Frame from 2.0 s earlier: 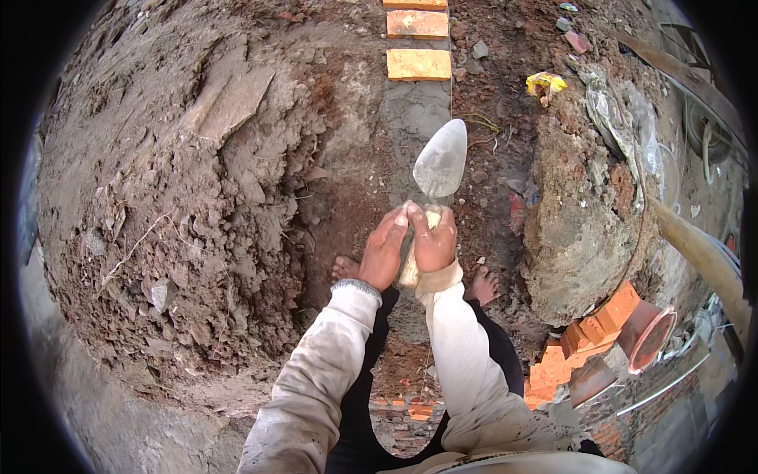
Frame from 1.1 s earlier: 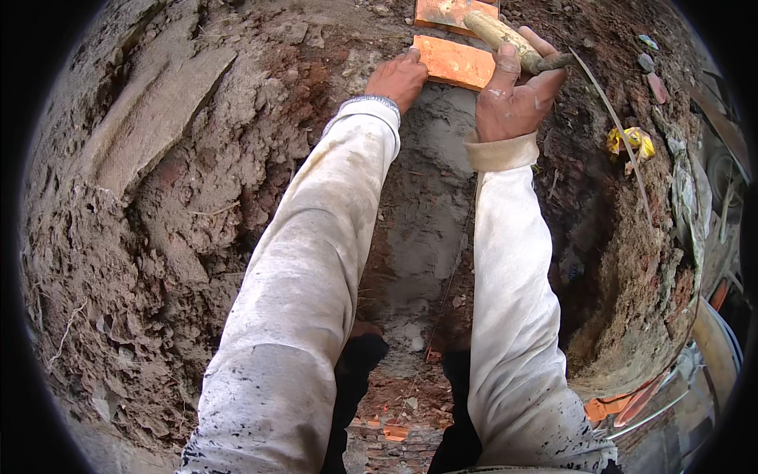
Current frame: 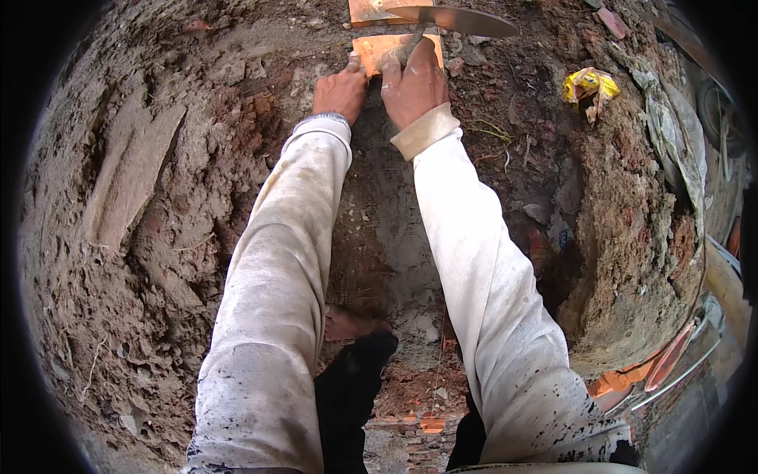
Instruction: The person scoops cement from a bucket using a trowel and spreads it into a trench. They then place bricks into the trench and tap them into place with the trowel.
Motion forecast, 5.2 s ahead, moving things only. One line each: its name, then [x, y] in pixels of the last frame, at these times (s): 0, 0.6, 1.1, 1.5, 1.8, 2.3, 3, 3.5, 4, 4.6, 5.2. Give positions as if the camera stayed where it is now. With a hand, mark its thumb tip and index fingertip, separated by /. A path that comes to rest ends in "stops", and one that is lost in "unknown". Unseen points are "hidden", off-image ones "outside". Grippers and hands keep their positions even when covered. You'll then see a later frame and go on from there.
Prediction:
steel trowel with wooden handle: [436, 21] [439, 162] [451, 94] [446, 96] [442, 90] [444, 77] [421, 181] [393, 180] [432, 136] [426, 191] [456, 102]
left hand: [357, 83]/[356, 77] [375, 75]/[370, 29] [365, 72]/[369, 35] [365, 64]/[378, 30] [360, 70]/[371, 29] [359, 71]/[368, 25] [364, 64]/[365, 26] [361, 68]/[365, 25] [353, 71]/[358, 25] [363, 65]/[373, 26] [363, 65]/[388, 35]
right hand: [385, 69]/[406, 61] [404, 203]/[417, 199] [414, 129]/[428, 129] [411, 133]/[429, 129] [411, 123]/[424, 120] [415, 111]/[424, 112] [406, 220]/[410, 225] [409, 216]/[394, 218] [408, 168]/[416, 169] [417, 235]/[408, 237] [414, 172]/[430, 159]

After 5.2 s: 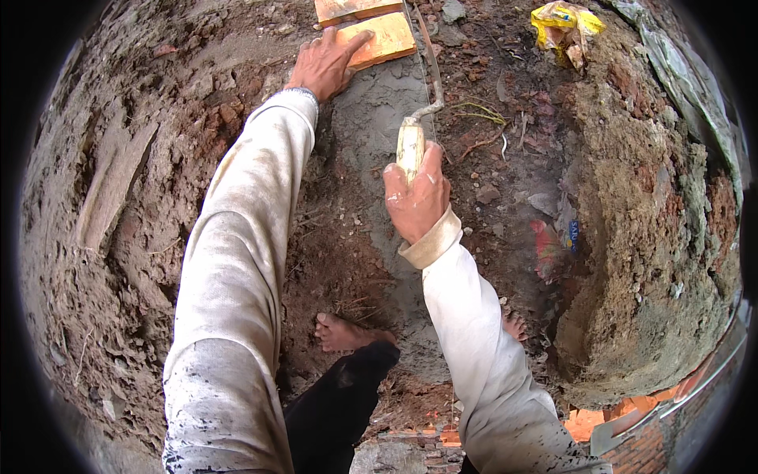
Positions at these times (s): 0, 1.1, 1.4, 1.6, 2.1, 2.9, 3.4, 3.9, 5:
steel trowel with wooden handle: [435, 81] [404, 40] [427, 231] [438, 344] [531, 459] [610, 422] [632, 412] [638, 411] [652, 471]
orange clay brick: [375, 40] [373, 37] [344, 32] stops
left hand: [345, 61]/[365, 27] [349, 58]/[379, 30] [344, 128]/[349, 82] [361, 314]/[347, 295] [363, 430]/[355, 433] [230, 425]/[223, 409] [235, 423]/[228, 407] [220, 432]/[213, 417] [314, 438]/[312, 431]
right hand: [394, 163]/[415, 148] [381, 111]/[404, 114] [400, 323]/[419, 294] [420, 430]/[432, 402] outside [603, 435]/[594, 441] [626, 417]/[618, 416] [633, 416]/[629, 413] outside/[642, 471]

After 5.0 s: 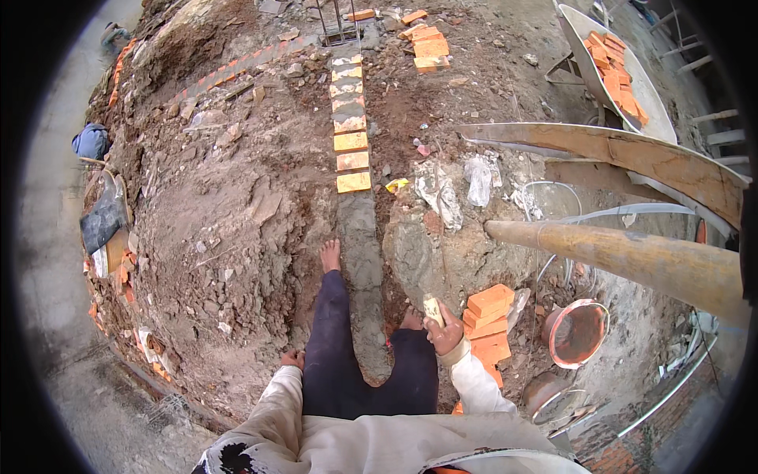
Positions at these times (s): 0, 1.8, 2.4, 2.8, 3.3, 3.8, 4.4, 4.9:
steel trowel with wooden handle: [417, 275] [365, 130] [358, 128] [367, 118] [364, 129] [362, 128] [372, 133] [363, 134]
left hand: [305, 352]/[304, 351] [294, 345]/[298, 345] stops
right hand: [431, 320]/[436, 301] [387, 144]/[383, 136] [381, 140]/[376, 131] [386, 135]/[385, 127] [387, 141]/[382, 132] [383, 142]/[379, 133] [382, 157]/[378, 145] [387, 152]/[381, 140]

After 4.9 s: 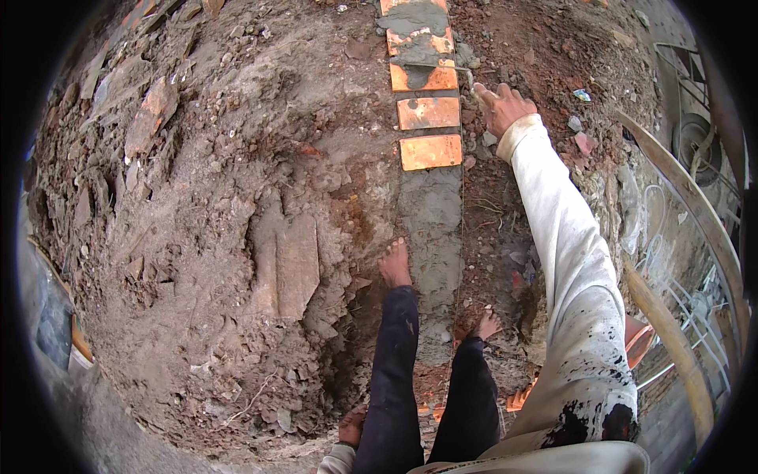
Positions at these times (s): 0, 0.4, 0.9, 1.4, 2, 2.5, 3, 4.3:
steel trowel with wooden handle: [441, 66] [446, 55] [443, 54] [433, 60] [450, 51] [453, 56] [448, 88] [453, 99]
left hand: [364, 415]/[364, 406] [367, 414]/[368, 407] [364, 410]/[368, 405] [369, 388]/[368, 378] [413, 387]/[390, 369] [410, 387]/[389, 374] stops
right hand: [493, 112]/[479, 86] [499, 98]/[488, 77] [489, 97]/[475, 74] [479, 107]/[467, 80] [475, 105]/[478, 84] [484, 110]/[481, 86] [486, 135]/[479, 112] [486, 148]/[484, 123]

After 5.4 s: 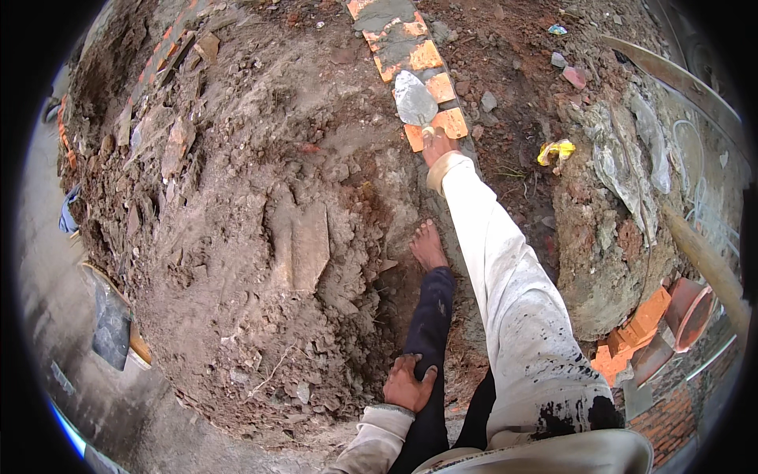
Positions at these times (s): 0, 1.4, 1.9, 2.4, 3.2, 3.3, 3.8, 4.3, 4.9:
steel trowel with wooden handle: [416, 104] [436, 171] [400, 77] [433, 120] [643, 382] [637, 369] [647, 366] [660, 378] [650, 364]
left hand: [434, 371]/[417, 357] [433, 374]/[414, 357] [427, 364]/[410, 353] [420, 365]/[401, 353] [405, 345]/[383, 342] [392, 350]/[370, 353] [398, 367]/[376, 368] [399, 376]/[378, 376] [400, 382]/[381, 379]
right hand: [425, 135]/[433, 133] [436, 210]/[449, 195] [389, 111]/[404, 98] [425, 151]/[436, 146] [636, 393]/[637, 396] [634, 383]/[635, 385] [646, 365]/[642, 365] [649, 386]/[651, 386] [642, 369]/[642, 372]

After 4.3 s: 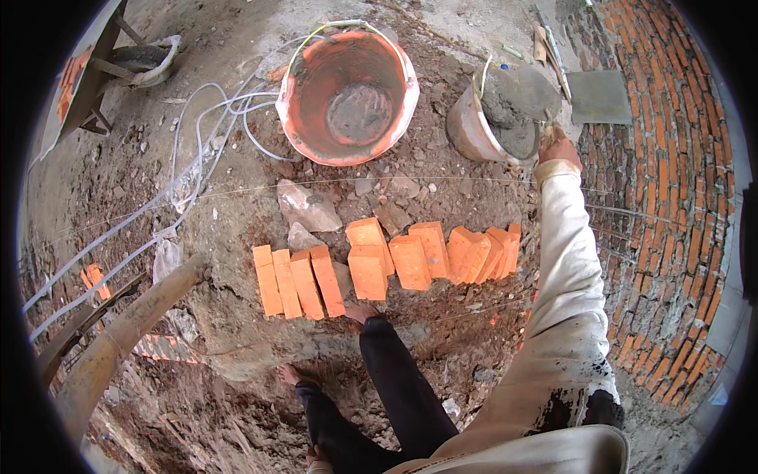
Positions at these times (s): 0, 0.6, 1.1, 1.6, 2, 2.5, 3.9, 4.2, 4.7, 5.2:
steel trowel with wooden handle: [535, 104] [515, 115] [509, 123] [530, 110] [515, 125] [506, 132] [262, 400] [214, 390] [195, 361] [198, 359]
left hand: [315, 444]/[314, 450] [325, 444]/[324, 448] [320, 443]/[315, 447] [325, 447]/[320, 449] [318, 445]/[313, 443] [317, 456]/[319, 453] [370, 420]/[366, 420] [367, 419]/[360, 414] [345, 430]/[342, 424] [341, 431]/[341, 425]
right hand: [540, 134]/[548, 125] [516, 137]/[527, 132] [513, 131]/[515, 134] [543, 144]/[545, 128] [534, 148]/[543, 140] [505, 142]/[509, 143] [300, 410]/[293, 399] [231, 389]/[229, 382] [212, 352]/[203, 349] [212, 350]/[207, 348]

